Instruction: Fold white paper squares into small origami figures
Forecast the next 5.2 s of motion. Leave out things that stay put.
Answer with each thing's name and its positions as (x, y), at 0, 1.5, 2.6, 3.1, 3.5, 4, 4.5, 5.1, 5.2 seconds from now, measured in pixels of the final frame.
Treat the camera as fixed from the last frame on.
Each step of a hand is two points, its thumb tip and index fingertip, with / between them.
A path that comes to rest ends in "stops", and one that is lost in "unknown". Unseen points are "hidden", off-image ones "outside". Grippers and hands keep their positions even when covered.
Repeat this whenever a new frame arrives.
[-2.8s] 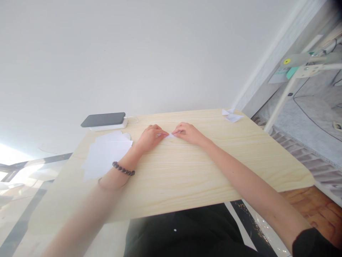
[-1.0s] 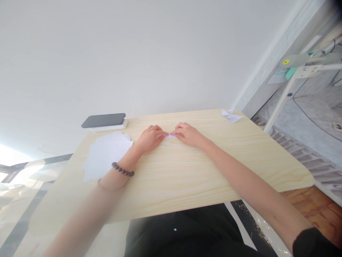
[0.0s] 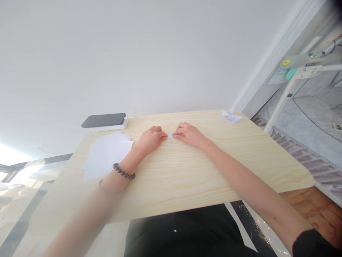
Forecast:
left hand: (166, 137)/(168, 138) (165, 138)/(168, 138) (161, 135)/(166, 136) (160, 135)/(166, 136) (158, 135)/(166, 136) (163, 135)/(166, 136) (163, 136)/(167, 131) (166, 137)/(167, 137) (167, 136)/(168, 137)

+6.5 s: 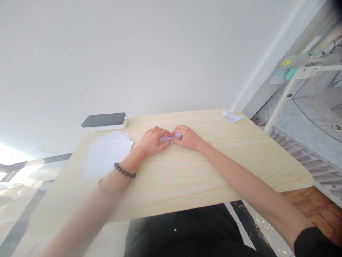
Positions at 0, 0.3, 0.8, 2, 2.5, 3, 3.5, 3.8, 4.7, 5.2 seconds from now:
small white origami boat: (171, 137) (171, 138) (171, 135) (170, 137) (170, 137) (170, 136) (169, 129) (170, 129) (171, 133) (171, 132)
left hand: (170, 141)/(170, 138) (170, 141)/(169, 138) (169, 138)/(167, 137) (169, 141)/(169, 137) (170, 141)/(170, 139) (170, 140)/(170, 136) (164, 132)/(163, 127) (162, 130)/(162, 127) (164, 131)/(164, 130) (162, 130)/(164, 130)
right hand: (174, 139)/(171, 138) (173, 141)/(171, 138) (173, 140)/(174, 137) (172, 140)/(172, 137) (173, 139)/(173, 138) (173, 139)/(172, 136) (178, 131)/(176, 128) (178, 131)/(176, 127) (179, 129)/(177, 129) (180, 128)/(178, 129)

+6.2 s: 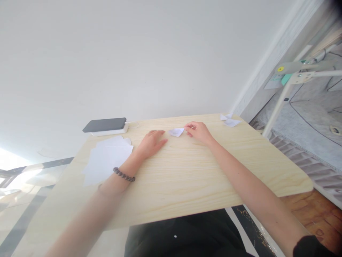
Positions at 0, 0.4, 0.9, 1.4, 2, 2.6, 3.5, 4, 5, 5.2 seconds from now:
small white origami boat: (177, 132) (214, 124) (237, 128) stops
white paper square: (108, 163) (108, 163) (108, 163) (108, 163) (108, 163) (115, 162) (142, 151) (166, 142) (167, 136) (166, 135)
left hand: (167, 140)/(166, 133) (171, 146)/(172, 136) (171, 145)/(172, 136) (171, 145)/(172, 136) (162, 144)/(165, 139) (129, 153)/(131, 147) (143, 128)/(143, 129) (164, 137)/(158, 130) (162, 134)/(164, 133) (161, 134)/(163, 132)
right hand: (186, 129)/(185, 130) (222, 122)/(221, 121) (245, 129)/(244, 127) unknown

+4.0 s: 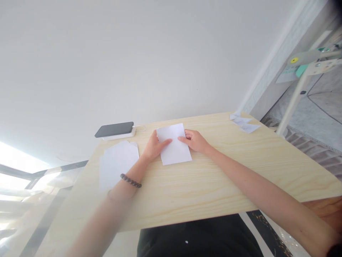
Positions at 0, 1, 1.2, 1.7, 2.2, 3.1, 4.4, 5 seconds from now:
left hand: (171, 139)/(165, 132) (169, 136)/(170, 135) (168, 136)/(170, 134) (157, 127)/(168, 132) (171, 139)/(170, 135) stops
right hand: (180, 139)/(177, 137) (182, 136)/(178, 134) (183, 135)/(178, 133) (186, 136)/(177, 135) (188, 129)/(179, 129) (182, 136)/(179, 136) stops

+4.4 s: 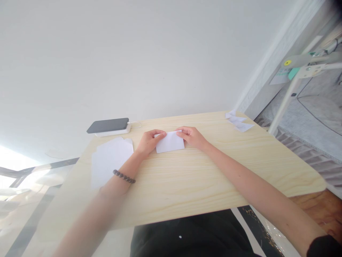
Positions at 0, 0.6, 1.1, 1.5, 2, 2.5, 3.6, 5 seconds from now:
white paper square: (170, 142) (169, 142) (171, 145) (174, 150) (171, 147) (172, 147) (185, 147) (171, 147)
left hand: (166, 135)/(166, 135) (166, 134)/(165, 134) (168, 136)/(167, 138) (172, 139)/(171, 140) (169, 137)/(168, 138) (170, 137)/(168, 139) (169, 142)/(169, 144) (168, 137)/(169, 141)
right hand: (178, 134)/(174, 133) (178, 134)/(174, 133) (177, 136)/(174, 137) (175, 138)/(173, 141) (182, 137)/(183, 141) (177, 136)/(176, 140) (186, 134)/(185, 136) (177, 137)/(177, 139)

